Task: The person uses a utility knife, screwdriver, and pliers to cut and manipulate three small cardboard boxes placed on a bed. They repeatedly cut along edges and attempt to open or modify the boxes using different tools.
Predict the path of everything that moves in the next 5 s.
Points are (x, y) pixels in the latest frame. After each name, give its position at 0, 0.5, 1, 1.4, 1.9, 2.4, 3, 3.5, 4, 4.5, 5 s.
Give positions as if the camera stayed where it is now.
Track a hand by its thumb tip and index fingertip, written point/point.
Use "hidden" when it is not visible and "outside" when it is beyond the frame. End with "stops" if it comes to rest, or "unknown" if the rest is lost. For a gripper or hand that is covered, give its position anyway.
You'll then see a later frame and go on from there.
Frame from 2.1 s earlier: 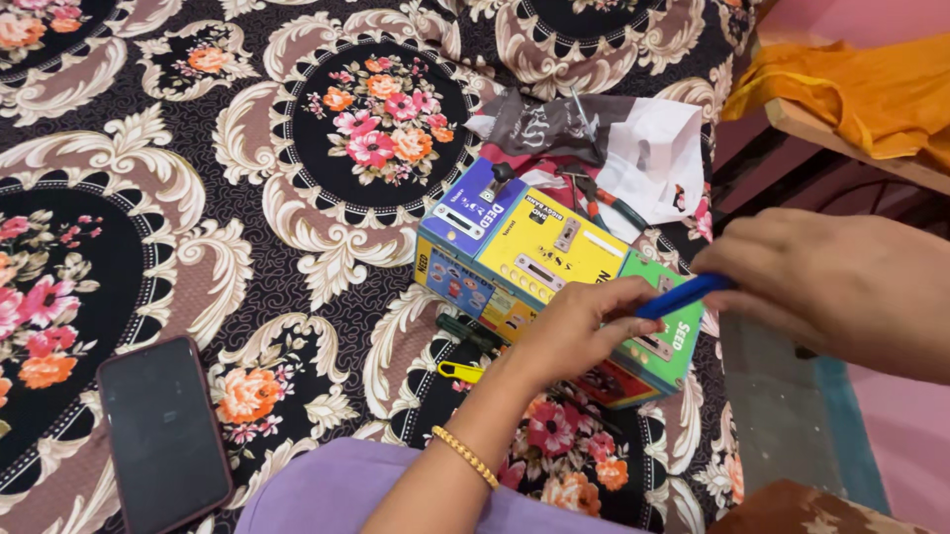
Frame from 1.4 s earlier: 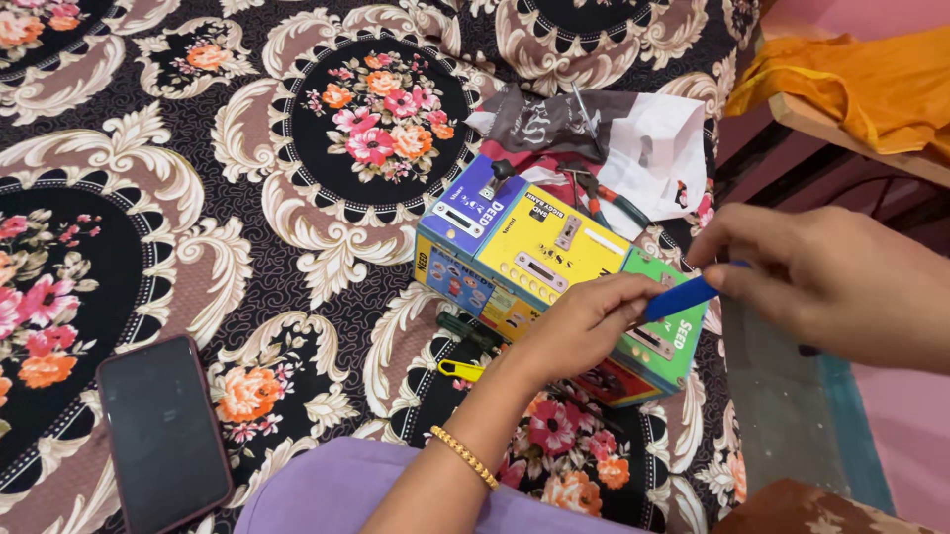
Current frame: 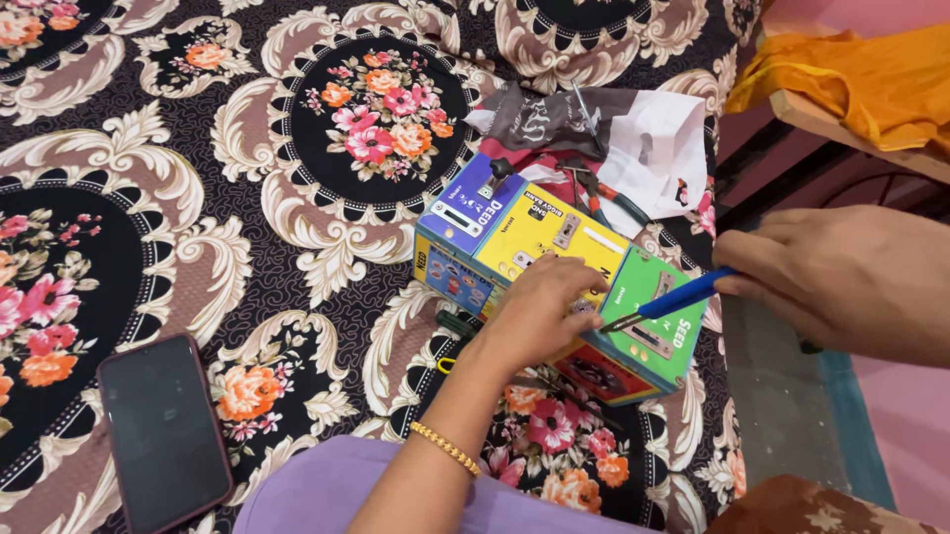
left hand: (605, 323)/(610, 295) (590, 338)/(589, 296) (589, 338)/(586, 296) (591, 339)/(587, 297) (591, 339)/(587, 296) (591, 338)/(588, 296) (647, 323)/(634, 306) (653, 331)/(650, 293) (639, 295)/(657, 307) (652, 319)/(659, 293) (658, 322)/(654, 292)
right hand: (735, 295)/(738, 269) (727, 280)/(727, 281) (722, 267)/(747, 273) (708, 266)/(683, 278) (709, 268)/(724, 260) (714, 266)/(725, 252) (713, 253)/(748, 266) (708, 266)/(722, 255) (740, 297)/(676, 256) (695, 274)/(698, 275) (726, 251)/(719, 258)

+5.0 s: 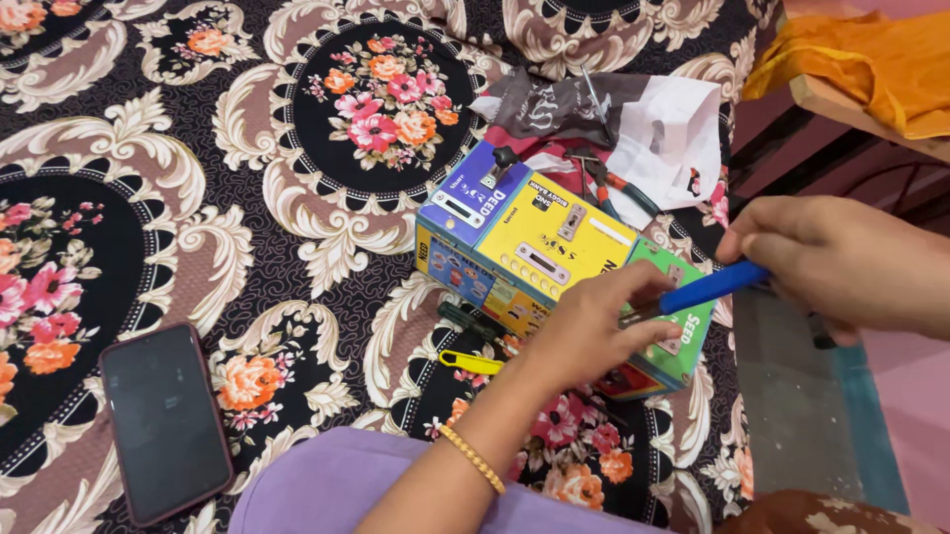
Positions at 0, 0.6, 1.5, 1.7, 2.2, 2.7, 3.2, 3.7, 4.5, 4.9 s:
blue-handled metal peeler: (696, 292) (688, 293) (680, 289) (681, 302) (676, 298) (666, 292) (674, 295) (666, 302) (678, 275) (688, 290)
left hand: (667, 323)/(663, 292) (668, 320)/(674, 285) (650, 313)/(668, 304) (652, 307)/(675, 295) (671, 323)/(666, 289) (651, 293)/(669, 308) (602, 335)/(606, 286) (630, 324)/(638, 312) (567, 322)/(585, 265) (568, 326)/(585, 268)
right hand: (739, 249)/(731, 257) (731, 251)/(722, 258) (734, 270)/(709, 258) (736, 288)/(718, 272) (708, 260)/(753, 309) (696, 294)/(683, 267) (703, 256)/(732, 293) (712, 272)/(706, 254) (727, 226)/(721, 244) (740, 246)/(732, 268)

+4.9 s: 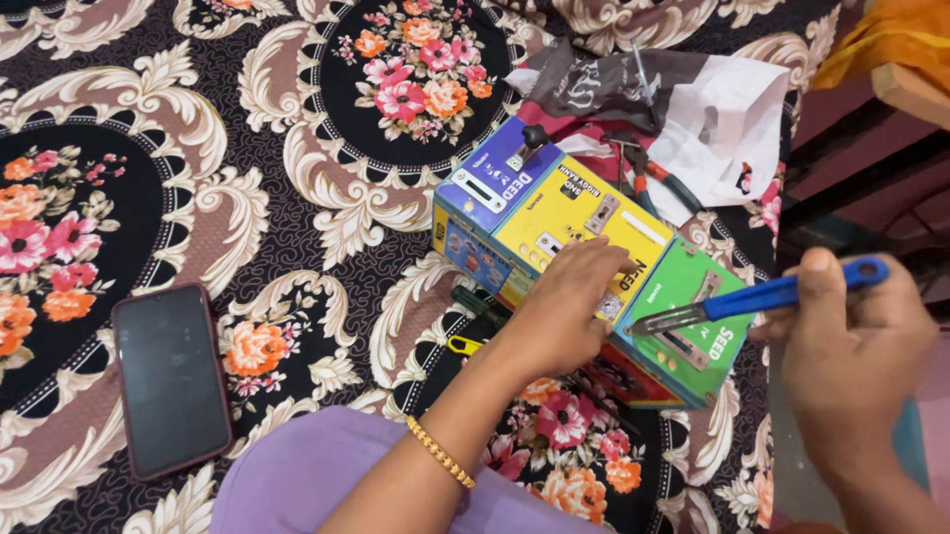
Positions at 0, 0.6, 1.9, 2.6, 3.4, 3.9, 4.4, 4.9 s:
blue-handled metal peeler: (742, 301) (748, 310) (759, 355) (697, 285) (741, 339) (726, 321) (726, 301) (747, 315)
left hand: (601, 325)/(626, 266) (607, 336)/(628, 300) (730, 365)/(732, 327) (681, 303)/(705, 308) (719, 343)/(728, 302) (716, 333)/(718, 315) (701, 327)/(694, 301) (695, 348)/(695, 312)
right hand: (811, 258)/(798, 281) (822, 274)/(815, 291) (804, 323)/(837, 368) (838, 322)/(743, 269) (784, 302)/(770, 294) (777, 356)/(720, 293) (771, 303)/(768, 275) (801, 270)/(790, 295)

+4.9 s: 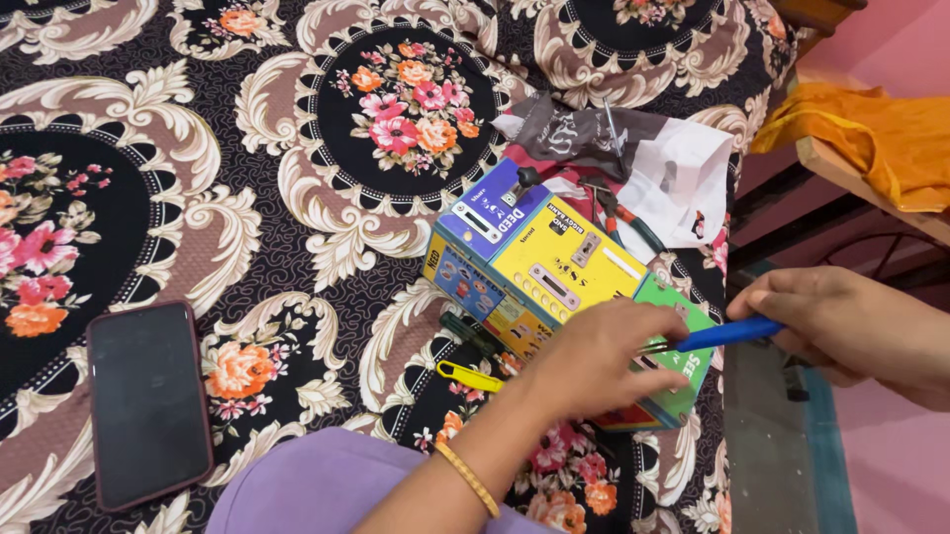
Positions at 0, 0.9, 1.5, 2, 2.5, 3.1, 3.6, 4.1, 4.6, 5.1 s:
blue-handled metal peeler: (712, 335) (678, 353) (718, 368) (717, 374) (729, 340) (772, 328) (828, 427) (822, 411) (806, 427) (813, 432)
left hand: (672, 364)/(671, 331) (563, 294)/(584, 272) (567, 298)/(590, 276) (568, 302)/(589, 278) (570, 301)/(590, 278) (575, 309)/(594, 284) (646, 407)/(661, 354) (659, 395)/(682, 380) (645, 393)/(678, 377) (657, 405)/(679, 378)
right hand: (754, 298)/(745, 319) (734, 376)/(701, 345) (683, 366)/(674, 359) (667, 359)/(683, 371) (659, 370)/(652, 358) (679, 359)/(683, 344) (751, 445)/(740, 408) (773, 435)/(722, 388) (725, 417)/(724, 412) (715, 414)/(721, 443)

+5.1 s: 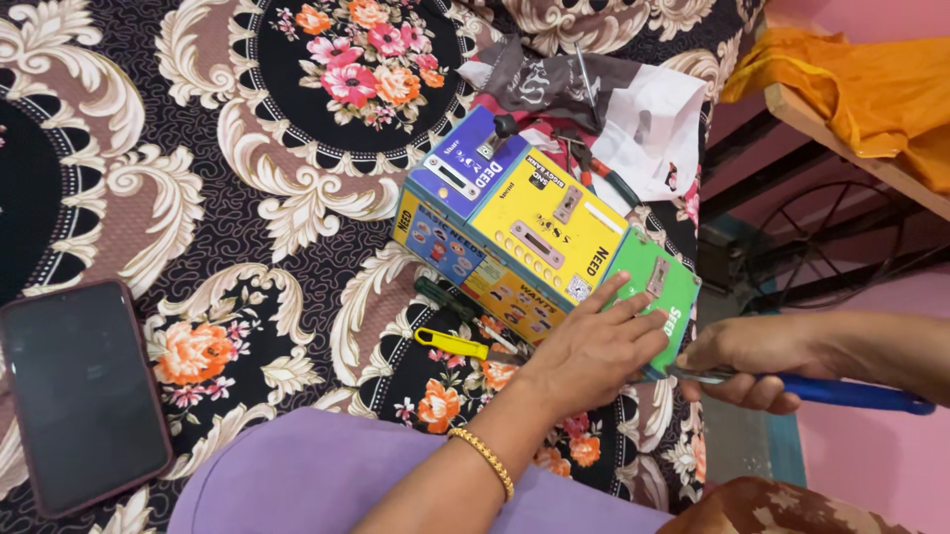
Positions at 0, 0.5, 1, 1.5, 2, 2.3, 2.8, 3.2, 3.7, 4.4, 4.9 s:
blue-handled metal peeler: (787, 386) (785, 395) (743, 381) (752, 374) (740, 363) (747, 371) (747, 373) (725, 364) (726, 359) (747, 336) (782, 328)
left hand: (638, 367)/(660, 340) (678, 378)/(680, 375) (670, 375)/(672, 366) (666, 392)/(676, 334) (699, 378)/(694, 373) (630, 347)/(659, 319) (637, 352)/(668, 317) (715, 384)/(721, 360) (713, 384)/(715, 361) (720, 344)/(728, 324) (749, 356)/(744, 325)
right hand: (693, 373)/(699, 400) (693, 359)/(691, 386) (804, 422)/(772, 381) (771, 351)/(771, 349) (766, 381)/(757, 346) (774, 386)/(775, 366) (792, 407)/(756, 366) (758, 385)/(754, 352) (793, 381)/(775, 359) (766, 301)/(793, 292) (833, 293)/(822, 299)

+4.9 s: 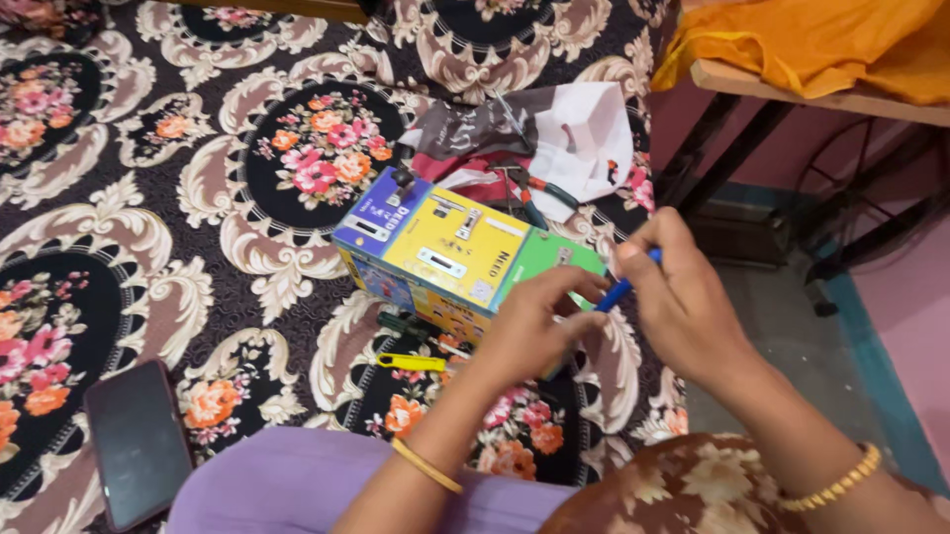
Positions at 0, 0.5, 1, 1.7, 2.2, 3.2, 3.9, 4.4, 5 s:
blue-handled metal peeler: (615, 294) (618, 291) (611, 315) (624, 305) (626, 306) (600, 334) (611, 325) stops
left hand: (602, 324)/(598, 299) (623, 327)/(608, 287) (606, 335)/(604, 313) (620, 337)/(590, 327) (608, 337)/(588, 323) (605, 352)/(600, 336) (606, 342)/(599, 308) (618, 349)/(599, 333) (619, 343)/(597, 330)
right hand: (627, 254)/(633, 262) (664, 250)/(635, 268) (636, 238)/(643, 293) (676, 239)/(651, 283) (668, 232)/(651, 289) (641, 237)/(662, 299) (648, 212)/(669, 277) (665, 228)/(666, 293) (673, 232)/(671, 298)

